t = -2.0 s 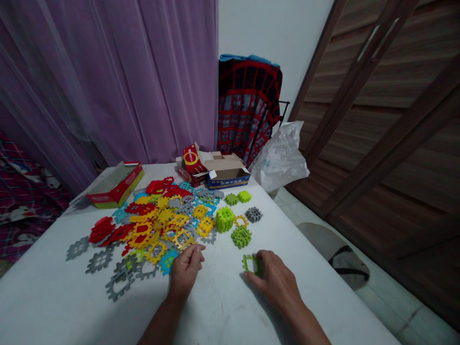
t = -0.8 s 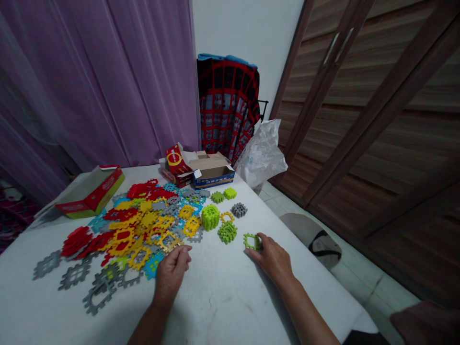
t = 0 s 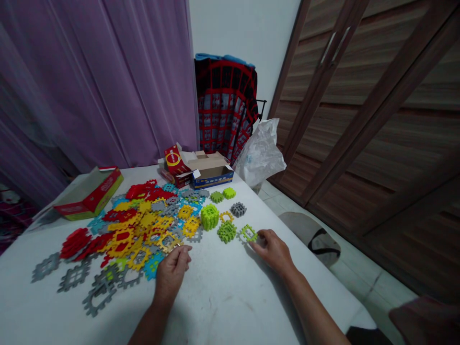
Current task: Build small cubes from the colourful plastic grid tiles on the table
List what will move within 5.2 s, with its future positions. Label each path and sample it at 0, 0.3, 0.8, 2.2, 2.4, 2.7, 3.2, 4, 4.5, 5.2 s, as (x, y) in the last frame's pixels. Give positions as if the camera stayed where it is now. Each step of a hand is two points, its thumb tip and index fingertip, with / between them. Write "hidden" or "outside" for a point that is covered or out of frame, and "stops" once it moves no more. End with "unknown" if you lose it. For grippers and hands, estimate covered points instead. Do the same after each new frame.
green open-frame tile: (248, 234) (245, 235) (249, 244) (228, 229) (228, 228) (226, 229) (226, 230) (240, 226) (246, 218) (246, 218)
short stack of green tiles: (227, 232) (227, 232) (227, 232) (226, 233) (226, 232) (225, 232) (225, 232) (238, 228) (245, 220) (245, 221)
right hand: (252, 242)/(256, 237) (245, 241)/(254, 240) (256, 251)/(253, 240) (229, 237)/(234, 225) (227, 237)/(233, 223) (225, 240)/(230, 222) (225, 241)/(229, 224) (240, 236)/(243, 221) (245, 227)/(249, 212) (253, 233)/(245, 220)

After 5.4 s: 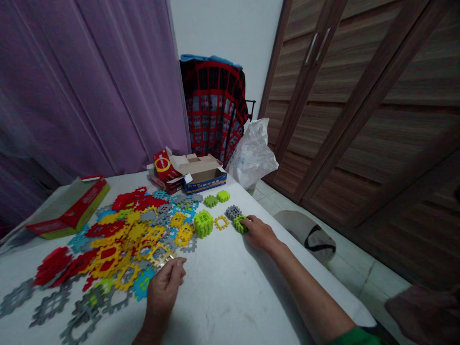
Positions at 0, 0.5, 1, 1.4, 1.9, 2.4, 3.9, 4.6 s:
yellow window tile: hidden hidden hidden hidden hidden hidden (182, 275) (187, 265)
left hand: (181, 261)/(185, 264) (181, 261)/(185, 264) (180, 262)/(185, 264) (181, 262)/(185, 265) (179, 265)/(185, 267) (184, 242)/(182, 237) (178, 265)/(183, 262) (182, 268)/(182, 265)
right hand: (250, 234)/(240, 223) (250, 231)/(241, 226) (251, 230)/(242, 228) (252, 232)/(242, 228) (210, 255)/(202, 255) (201, 258)/(195, 263) (190, 286)/(186, 260) (189, 277)/(196, 261)

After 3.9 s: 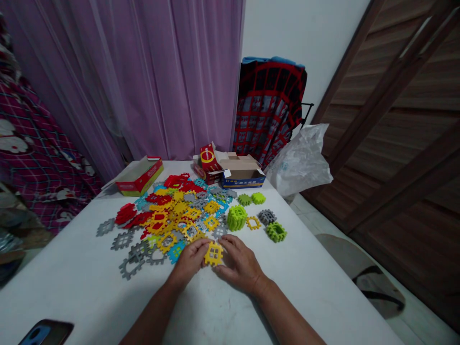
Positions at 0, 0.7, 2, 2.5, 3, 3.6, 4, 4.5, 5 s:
yellow window tile: (213, 254) (219, 247) (221, 258) (245, 247) (248, 251) (248, 248) (245, 241) stops
left hand: (212, 244)/(214, 244) (215, 248)/(212, 246) (217, 257)/(218, 254) (217, 248)/(216, 251) (216, 249)/(216, 250) (216, 249)/(216, 251) (216, 251)/(217, 251) (185, 236)/(185, 225) (185, 230)/(186, 228)
right hand: (218, 267)/(217, 242) (218, 259)/(226, 247) (223, 270)/(219, 248) (248, 258)/(243, 238) (251, 263)/(245, 245) (252, 258)/(243, 241) (250, 249)/(243, 238) (229, 255)/(224, 256) (224, 257)/(219, 258)

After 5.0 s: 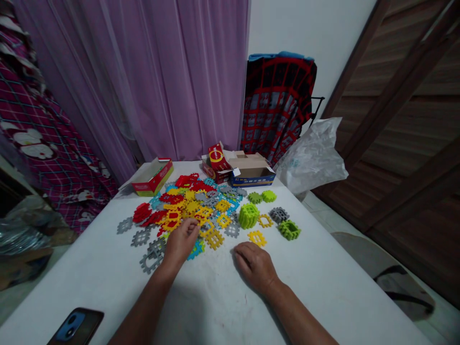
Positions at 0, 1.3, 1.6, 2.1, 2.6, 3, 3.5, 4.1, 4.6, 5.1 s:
yellow open-frame tile: hidden (257, 252) (260, 236) (258, 237) (263, 239) stops
yellow window tile: hidden hidden hidden hidden hidden hidden hidden hidden (223, 239) (232, 250)
left hand: (199, 227)/(199, 225) (234, 255)/(233, 252) (233, 255)/(232, 255) (233, 257)/(232, 256) (232, 258)/(231, 256) (231, 259)/(231, 256) (232, 253)/(231, 254) (206, 235)/(212, 243) (214, 238)/(216, 239) (229, 249)/(225, 256)
right hand: (238, 253)/(233, 254) (259, 264)/(252, 243) (263, 250)/(256, 230) (261, 249)/(253, 230) (269, 251)/(259, 233) (270, 251)/(259, 233) (267, 247)/(259, 232) (225, 225)/(222, 224) (227, 236)/(225, 228) (233, 268)/(227, 236)

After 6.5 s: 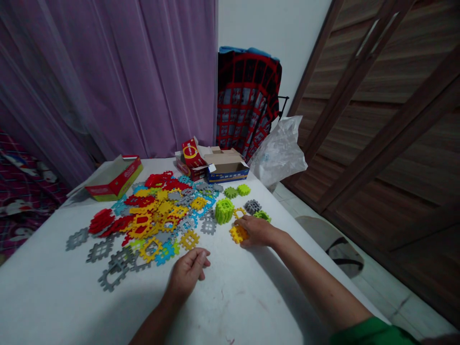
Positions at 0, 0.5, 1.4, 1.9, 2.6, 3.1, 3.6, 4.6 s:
yellow grid tile: hidden hidden hidden hidden (190, 245) (194, 257) (200, 265) (241, 212)
left hand: (207, 253)/(209, 257) (207, 253)/(209, 257) (194, 244)/(196, 247) (155, 211)/(154, 208) (177, 249)/(180, 244) (181, 257)/(190, 250) (187, 259)/(195, 251) (187, 255)/(192, 248)
right hand: (244, 245)/(234, 226) (241, 242)/(235, 225) (213, 250)/(208, 253) (203, 253)/(198, 258) (201, 243)/(198, 241) (193, 264)/(194, 245) (203, 284)/(198, 253) (242, 223)/(239, 207)

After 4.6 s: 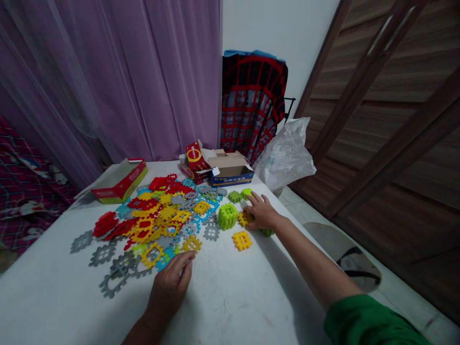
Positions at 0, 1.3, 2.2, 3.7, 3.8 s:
yellow arch-frame tile: hidden hidden (184, 250) (206, 257) (206, 252)
left hand: (189, 262)/(195, 254) (186, 261)/(193, 253) (176, 238)/(179, 245) (203, 257)/(201, 259) (203, 255)/(200, 258)
right hand: (247, 229)/(244, 212) (251, 219)/(241, 205) (205, 243)/(199, 234) (213, 255)/(206, 238) (212, 262)/(210, 237)

